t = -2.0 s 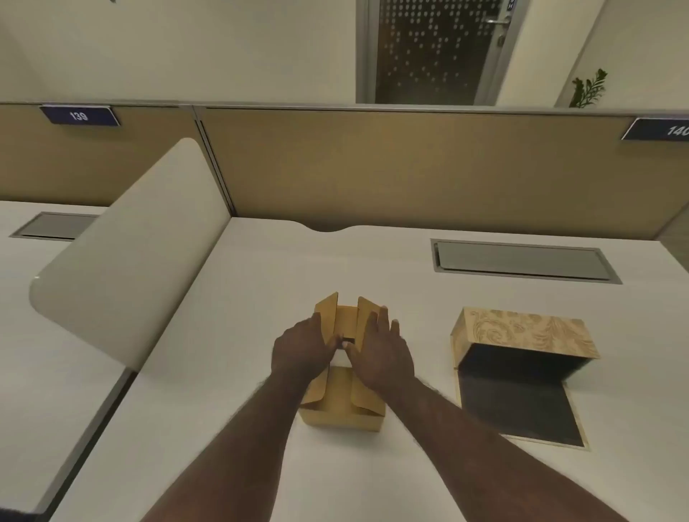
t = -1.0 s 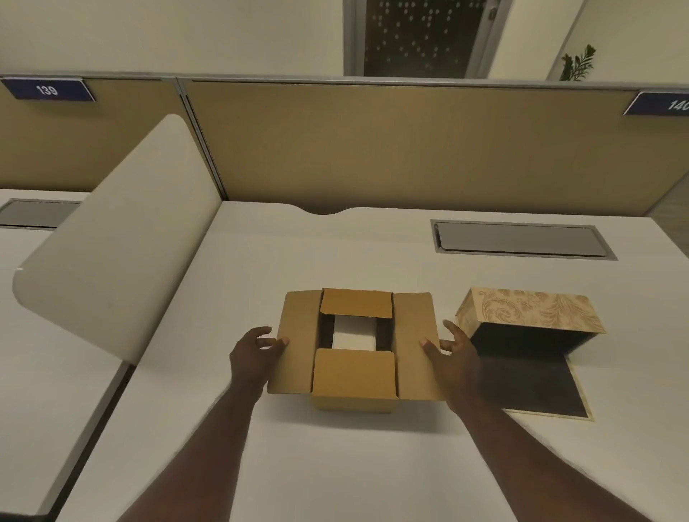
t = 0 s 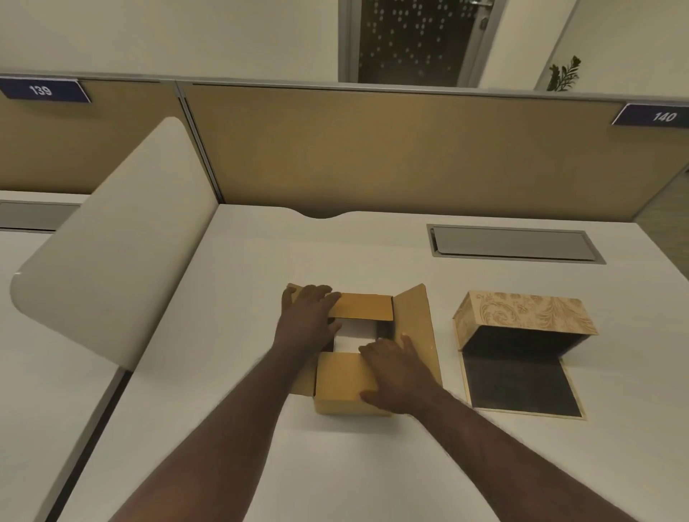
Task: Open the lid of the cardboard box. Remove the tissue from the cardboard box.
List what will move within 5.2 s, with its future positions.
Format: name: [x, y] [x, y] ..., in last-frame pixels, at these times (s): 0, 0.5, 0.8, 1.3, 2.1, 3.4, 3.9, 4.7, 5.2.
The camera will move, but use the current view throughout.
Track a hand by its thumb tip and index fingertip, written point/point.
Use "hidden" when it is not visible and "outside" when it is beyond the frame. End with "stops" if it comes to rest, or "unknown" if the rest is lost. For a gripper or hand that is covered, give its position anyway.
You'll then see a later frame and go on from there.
left hand: [339, 320]/[336, 294] [330, 281]/[331, 266] [340, 278]/[346, 259] [350, 289]/[345, 281] [358, 337]/[339, 345] [366, 326]/[347, 344] [368, 330]/[346, 348] [358, 322]/[348, 349] [357, 315]/[356, 342]
right hand: [358, 393]/[360, 350] [358, 429]/[356, 411] [359, 461]/[348, 434] [377, 466]/[353, 429] [355, 343]/[371, 351] [358, 348]/[370, 352] [359, 345]/[369, 350] [362, 344]/[371, 349] [359, 328]/[356, 343]

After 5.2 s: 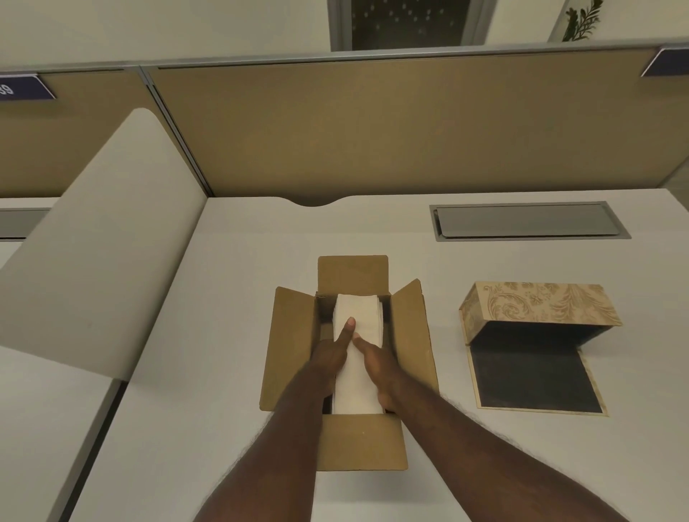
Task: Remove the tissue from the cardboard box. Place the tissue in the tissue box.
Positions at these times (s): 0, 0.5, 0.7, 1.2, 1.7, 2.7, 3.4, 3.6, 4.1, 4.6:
stack of white tissues: [358, 352] [353, 345] [353, 341] [355, 325] [394, 304] [579, 325] [608, 368] [594, 373] [558, 368] [551, 363]
left hand: [353, 317]/[354, 343] [346, 310]/[353, 331] [345, 307]/[356, 327] [345, 288]/[359, 305] [390, 265]/[401, 282] [584, 285]/[579, 308] [590, 383]/[561, 381] [560, 386]/[544, 371] [518, 355]/[507, 361] [513, 360]/[504, 352]
right hand: [355, 331]/[354, 345] [353, 328]/[359, 338] [351, 324]/[357, 333] [361, 297]/[350, 306] [411, 273]/[398, 287] [597, 297]/[574, 302] [628, 368]/[606, 340] [624, 373]/[600, 346] [602, 376]/[597, 372] [589, 365]/[591, 367]

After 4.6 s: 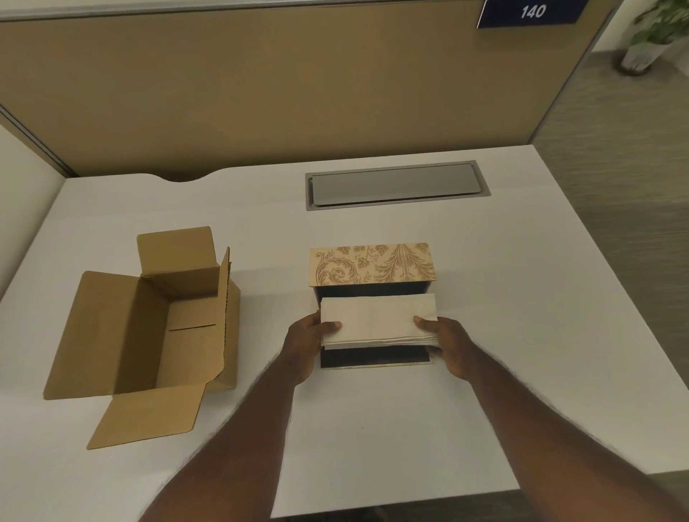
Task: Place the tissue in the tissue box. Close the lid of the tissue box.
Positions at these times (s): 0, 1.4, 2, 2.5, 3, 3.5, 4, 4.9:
stack of white tissues: [379, 321] [367, 299] [367, 290] [370, 285] [376, 295] [373, 305] [373, 308] [376, 300]
beige floral tissue box: [374, 279] [374, 279] [372, 275] [372, 277] [375, 291] [373, 297] [373, 300] [374, 313]
left hand: [339, 321]/[338, 314] [340, 311]/[309, 300] [332, 323]/[322, 267] [331, 323]/[318, 263] [334, 327]/[315, 265] [336, 322]/[314, 271] [344, 340]/[318, 273] [338, 352]/[314, 298]
right hand: [413, 318]/[415, 321] [403, 308]/[420, 312] [414, 317]/[411, 263] [413, 313]/[414, 254] [412, 311]/[425, 263] [412, 329]/[422, 265] [411, 328]/[424, 271] [409, 357]/[424, 304]

